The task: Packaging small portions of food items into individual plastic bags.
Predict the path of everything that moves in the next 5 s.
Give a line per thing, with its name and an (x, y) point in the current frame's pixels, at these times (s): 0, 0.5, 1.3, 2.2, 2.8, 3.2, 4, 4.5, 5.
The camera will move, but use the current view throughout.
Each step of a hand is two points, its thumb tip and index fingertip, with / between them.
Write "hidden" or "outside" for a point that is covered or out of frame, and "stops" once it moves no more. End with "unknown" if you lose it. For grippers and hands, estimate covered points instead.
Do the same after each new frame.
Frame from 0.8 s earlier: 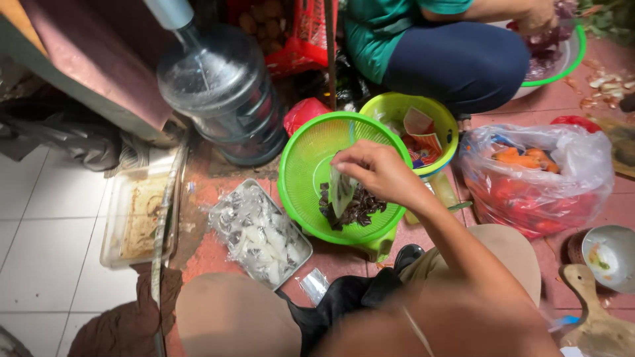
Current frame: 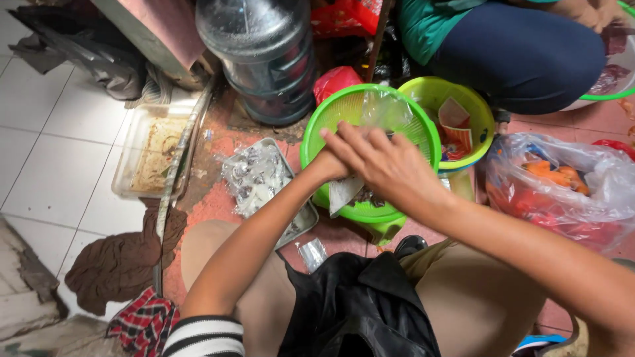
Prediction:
small filled plastic bag: (344, 192) (317, 170) (268, 192) (273, 213) (335, 140) (344, 152) (344, 152) (344, 152) hidden
bunch of filled plastic bags: (250, 172) (250, 172) (250, 172) (250, 172) (250, 172) (250, 172) (237, 173) (373, 91) (375, 164)
left hand: (375, 152)/(382, 143) (291, 182)/(297, 179) (261, 192)/(263, 184) (256, 197)/(261, 190) (231, 208)/(225, 208) (259, 230)/(229, 232) (230, 178)/(236, 179) (348, 135)/(347, 130) (245, 204)/(220, 207)
right hand: (367, 164)/(328, 128) (322, 175)/(328, 175) (262, 204)/(255, 189) (264, 205)/(262, 196) (332, 139)/(333, 133) (249, 191)/(255, 147) (241, 171)/(239, 169) (356, 122)/(349, 115) (298, 212)/(283, 184)

